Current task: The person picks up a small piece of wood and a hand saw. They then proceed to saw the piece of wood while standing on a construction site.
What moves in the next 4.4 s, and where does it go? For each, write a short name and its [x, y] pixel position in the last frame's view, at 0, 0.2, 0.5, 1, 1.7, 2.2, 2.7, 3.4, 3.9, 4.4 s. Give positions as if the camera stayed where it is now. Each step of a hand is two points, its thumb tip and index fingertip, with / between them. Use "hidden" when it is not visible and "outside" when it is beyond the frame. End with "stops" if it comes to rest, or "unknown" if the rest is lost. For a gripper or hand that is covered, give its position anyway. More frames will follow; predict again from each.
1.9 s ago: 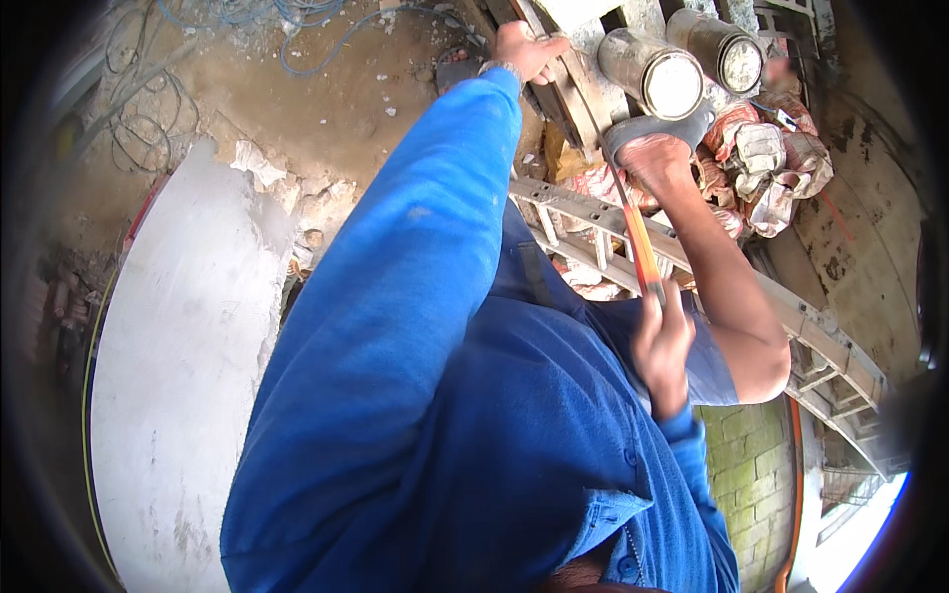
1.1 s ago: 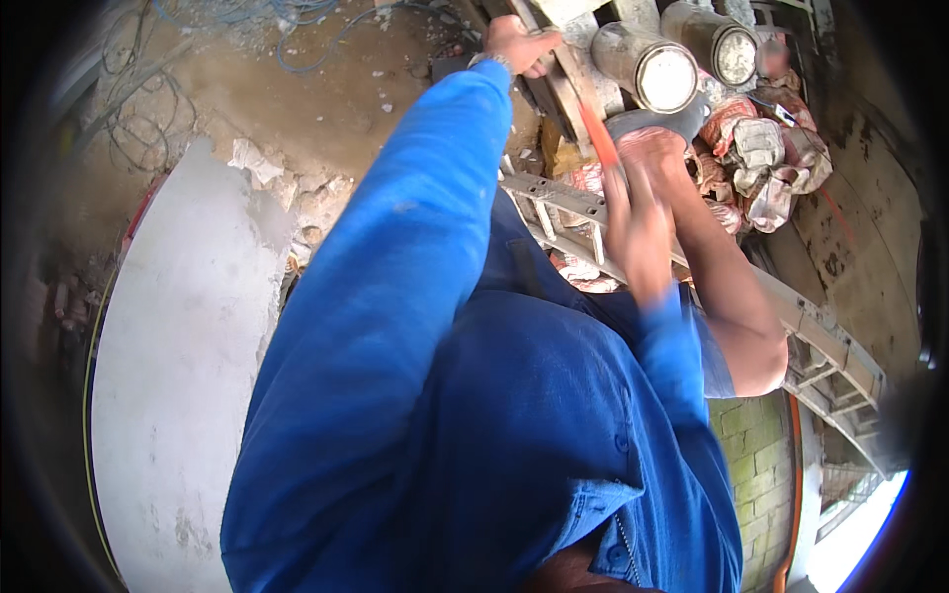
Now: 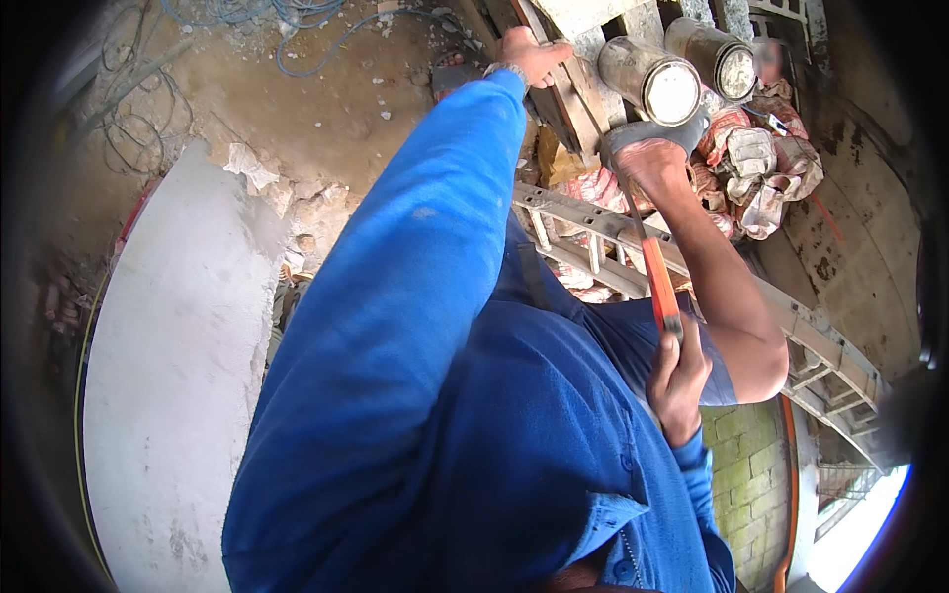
hand saw with orange handle: [649, 246] [581, 92] [647, 240] [646, 229] [586, 100] [608, 143] [618, 179] [579, 86] [573, 80] [570, 78]
right hand: [664, 302]/[663, 284] [610, 146]/[609, 143] [657, 298]/[659, 277] [661, 286]/[660, 270] [615, 157]/[614, 157] [631, 198]/[631, 190] [639, 235]/[638, 225] [598, 128]/[603, 132] [594, 122]/[600, 125] [590, 132]/[597, 130]

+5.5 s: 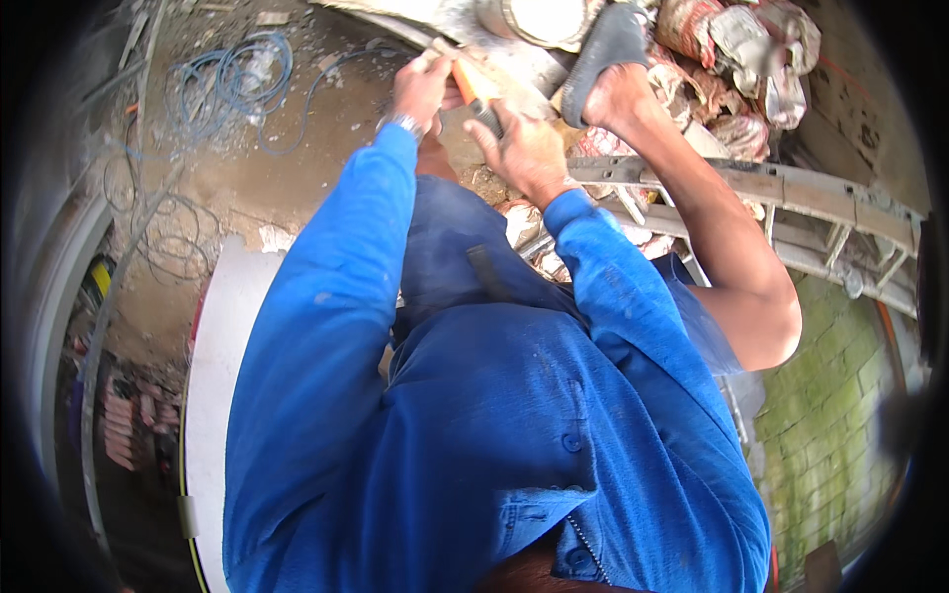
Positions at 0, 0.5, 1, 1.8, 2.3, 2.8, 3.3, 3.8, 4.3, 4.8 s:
hand saw with orange handle: [464, 79] [458, 83] [475, 74] [475, 64] [487, 65] [492, 64] [499, 51] [498, 47] [479, 53] [473, 60]
left hand: [449, 57]/[452, 61] [438, 60]/[439, 69] [456, 50]/[468, 71] [472, 45]/[486, 48] [456, 28]/[414, 41] [452, 26]/[427, 37] [351, 190]/[349, 191] [388, 147]/[395, 147] [357, 164]/[358, 164] [370, 151]/[368, 149]
right hand: [470, 124]/[494, 108] [467, 135]/[488, 108] [496, 111]/[506, 99] [496, 100]/[511, 82] [513, 100]/[523, 85] [512, 98]/[520, 85] [520, 83]/[535, 68] [520, 75]/[536, 59] [507, 81]/[519, 75] [496, 86]/[499, 76]

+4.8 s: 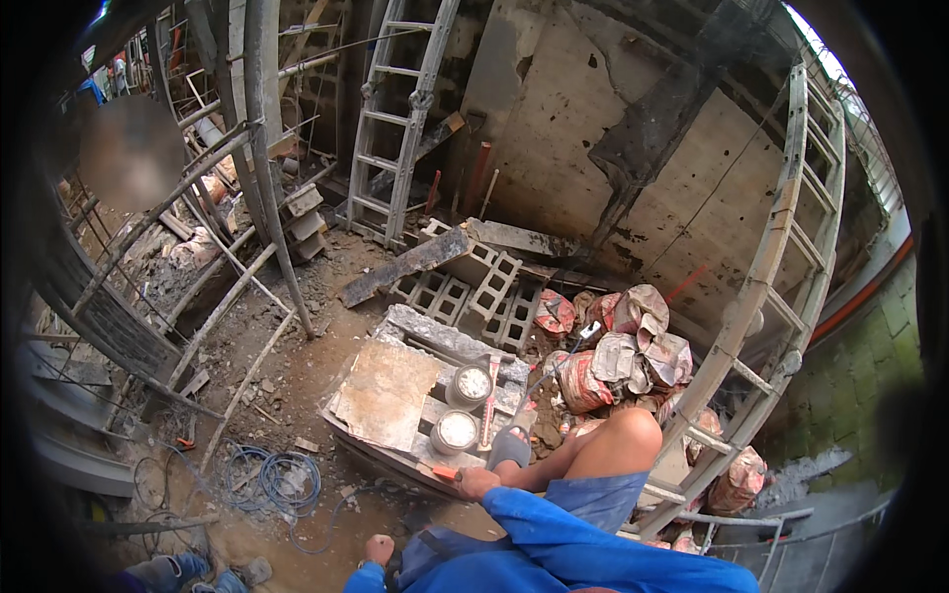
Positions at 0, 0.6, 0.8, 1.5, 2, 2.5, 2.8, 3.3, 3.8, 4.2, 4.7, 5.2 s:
hand saw with orange handle: [440, 471] [433, 471] [430, 472] [438, 471] [435, 474] [436, 473] [446, 465] [453, 456] [454, 448] stops
left hand: [389, 540]/[388, 540] [395, 550]/[396, 552] [393, 546]/[394, 550] [398, 536]/[394, 539] [432, 530]/[430, 527] [437, 542]/[434, 544] [420, 559]/[420, 562] [440, 571]/[440, 571] [431, 566]/[433, 566] [430, 572]/[431, 572] outside outside/[423, 586]
right hand: [457, 482]/[458, 478] [454, 484]/[453, 481] [454, 483]/[454, 480] [458, 485]/[457, 478] [455, 488]/[458, 480] [453, 478]/[465, 477] [464, 470]/[471, 465] [467, 466]/[473, 458] [469, 462]/[476, 453] [469, 461]/[477, 457] stops

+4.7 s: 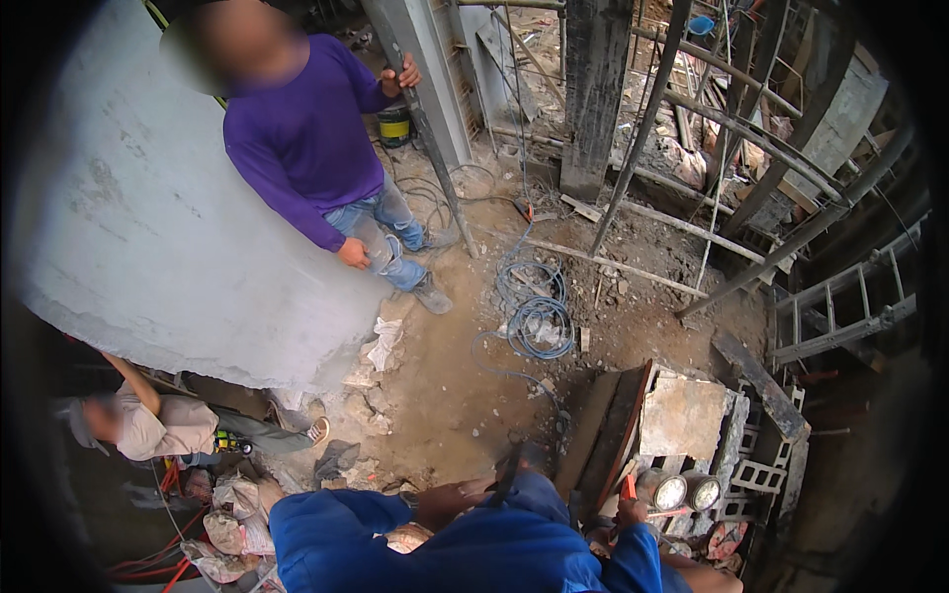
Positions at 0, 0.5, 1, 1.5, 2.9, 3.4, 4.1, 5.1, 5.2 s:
left hand: [473, 526]/[496, 490] [479, 524]/[515, 490] [492, 511]/[515, 495] [495, 513]/[516, 497] [488, 516]/[519, 495] [489, 516]/[520, 494] [484, 516]/[517, 495] [481, 510]/[511, 495] [478, 510]/[509, 494]

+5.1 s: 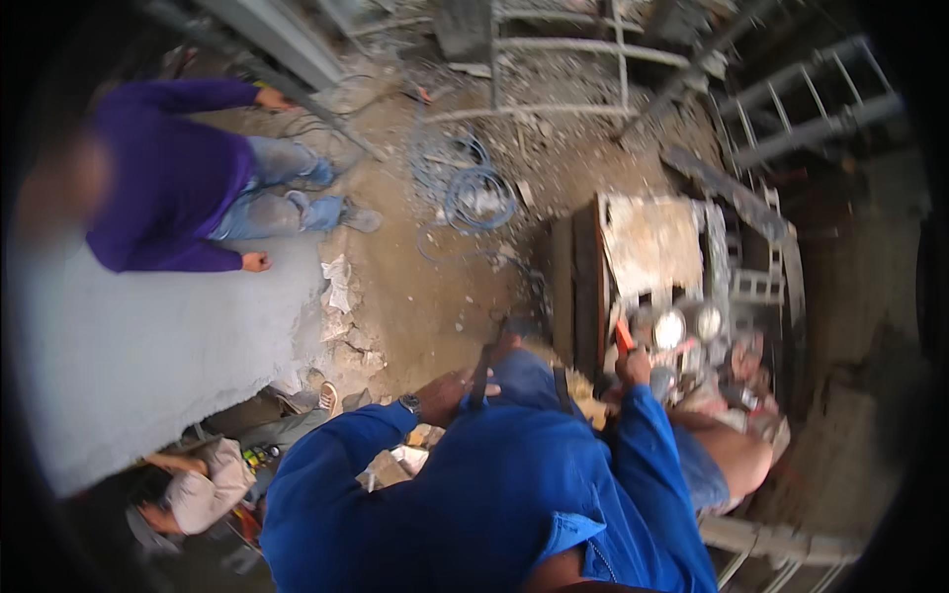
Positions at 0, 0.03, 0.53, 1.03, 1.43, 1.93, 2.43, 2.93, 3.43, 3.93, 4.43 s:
left hand: [478, 414]/[498, 388] [476, 414]/[495, 386] [405, 380]/[409, 357] [466, 349]/[466, 330] [407, 414]/[399, 403] [444, 470]/[441, 465] [410, 433]/[412, 432] [470, 448]/[476, 446] [458, 429]/[464, 424] [383, 498]/[385, 495] [382, 476]/[384, 474]
right hand: [625, 353]/[631, 353] [624, 354]/[630, 353] [610, 350]/[621, 346] [593, 375]/[663, 355] [506, 415]/[568, 350] [436, 436]/[447, 378] [458, 359]/[473, 355] [409, 327]/[418, 316] [341, 329]/[349, 325] [170, 365]/[178, 349] [187, 346]/[188, 333]

